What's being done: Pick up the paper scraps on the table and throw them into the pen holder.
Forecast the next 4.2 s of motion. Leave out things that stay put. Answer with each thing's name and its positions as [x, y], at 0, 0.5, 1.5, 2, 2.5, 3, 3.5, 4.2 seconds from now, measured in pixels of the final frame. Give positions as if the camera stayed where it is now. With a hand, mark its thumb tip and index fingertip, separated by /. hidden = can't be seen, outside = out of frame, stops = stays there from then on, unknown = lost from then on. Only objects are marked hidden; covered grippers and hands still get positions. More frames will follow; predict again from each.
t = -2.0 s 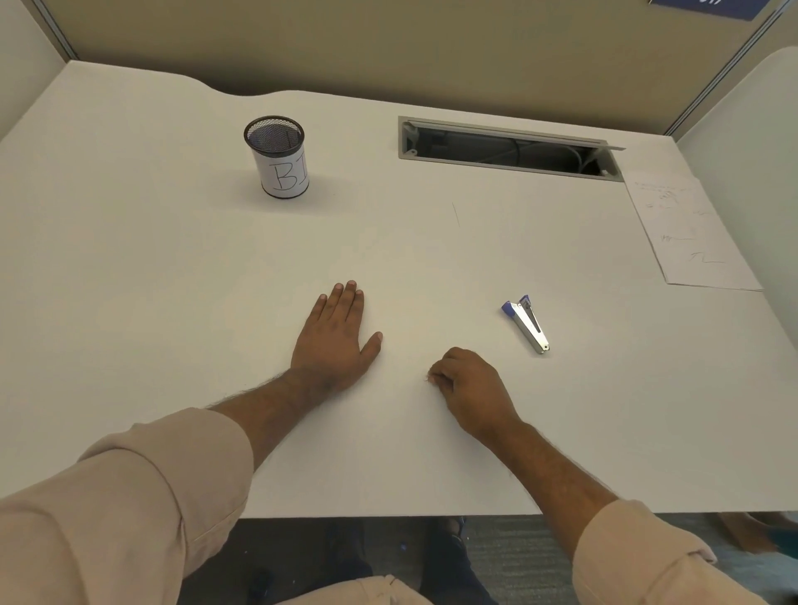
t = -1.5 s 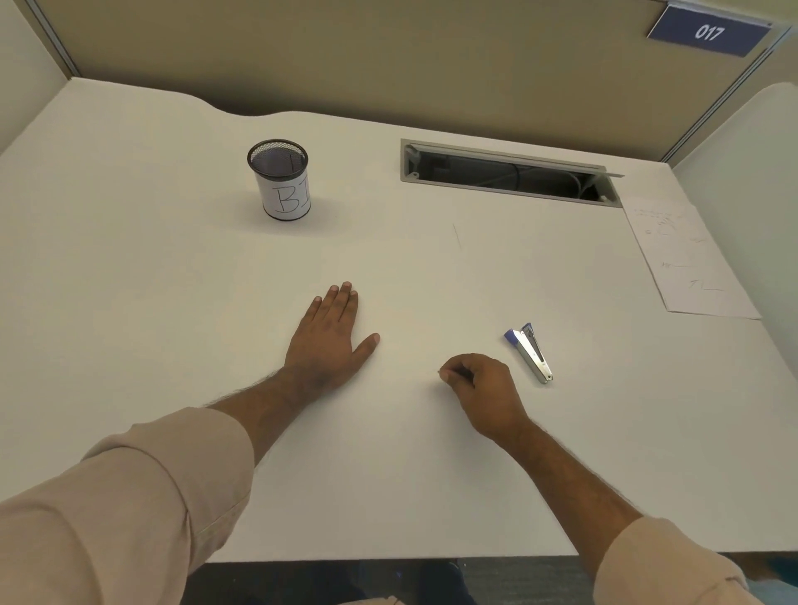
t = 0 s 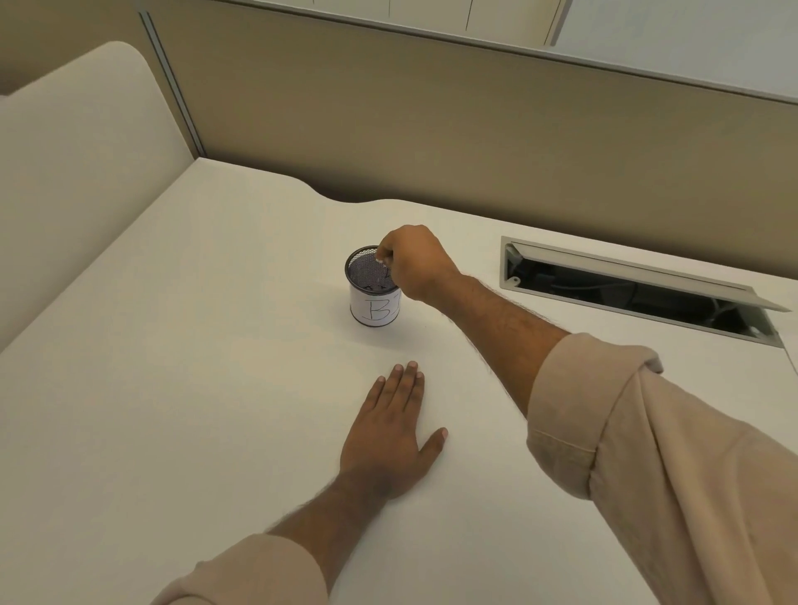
tiny white paper scrap: hidden hidden hidden outside outside outside [559, 589] [434, 308]
right hand: [398, 262]/[382, 259] [382, 263]/[388, 262] [546, 568]/[535, 560] outside outside outside [572, 581]/[563, 591] [436, 298]/[433, 308]

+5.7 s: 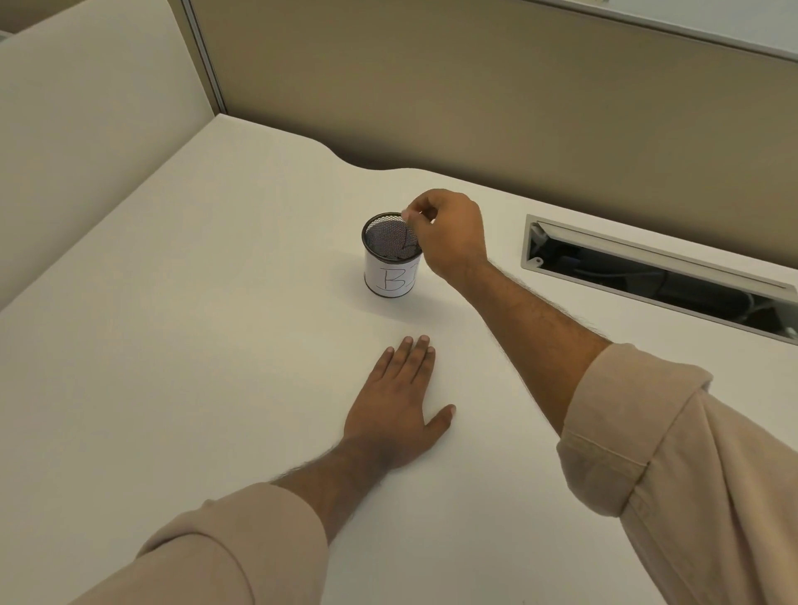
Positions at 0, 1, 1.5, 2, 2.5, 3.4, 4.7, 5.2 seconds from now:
tiny white paper scrap: hidden outside outside outside outside [567, 565] [396, 225] hidden
right hand: [412, 212]/[410, 216] [580, 593]/[576, 588] outside outside/[525, 600] outside/[522, 602] [577, 562]/[563, 567] [407, 227]/[398, 234] [416, 235]/[397, 225]

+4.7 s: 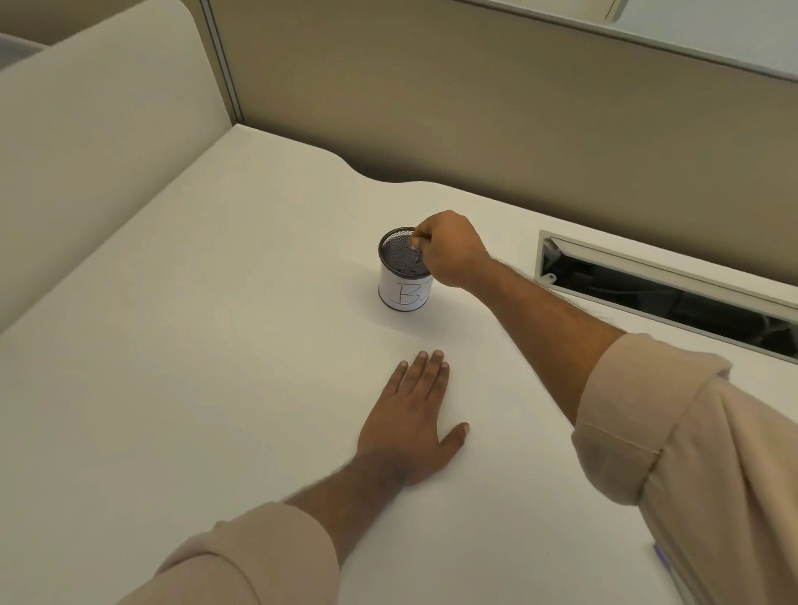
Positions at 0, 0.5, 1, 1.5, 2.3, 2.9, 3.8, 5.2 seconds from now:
tiny white paper scrap: hidden hidden hidden hidden outside outside outside [580, 559]
right hand: [424, 243]/[415, 249] [433, 251]/[414, 241] [461, 251]/[463, 262] [550, 518]/[543, 511] outside outside outside [585, 565]/[583, 569]

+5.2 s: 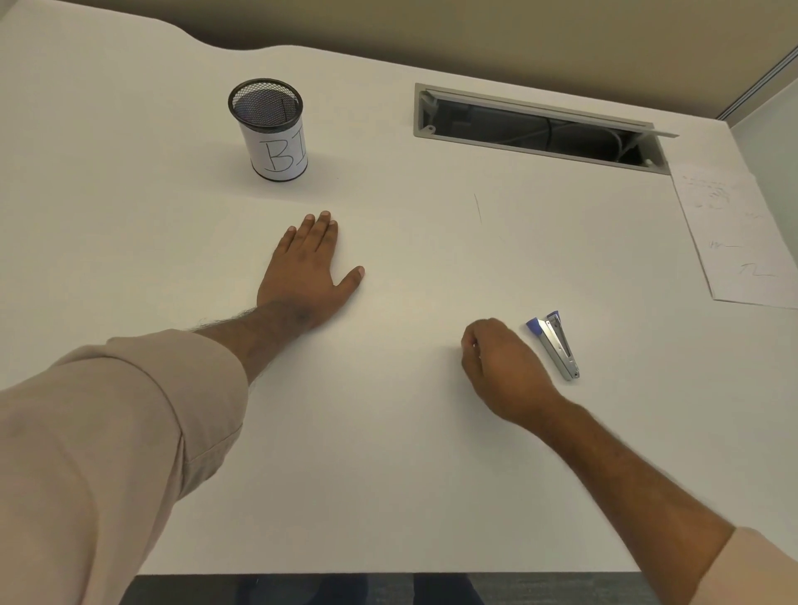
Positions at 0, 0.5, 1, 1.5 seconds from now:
tiny white paper scrap: [465, 341] [404, 218] [284, 74] [269, 94]
right hand: [469, 343]/[468, 348] [412, 223]/[413, 231] [291, 69]/[290, 89] [274, 87]/[275, 90]

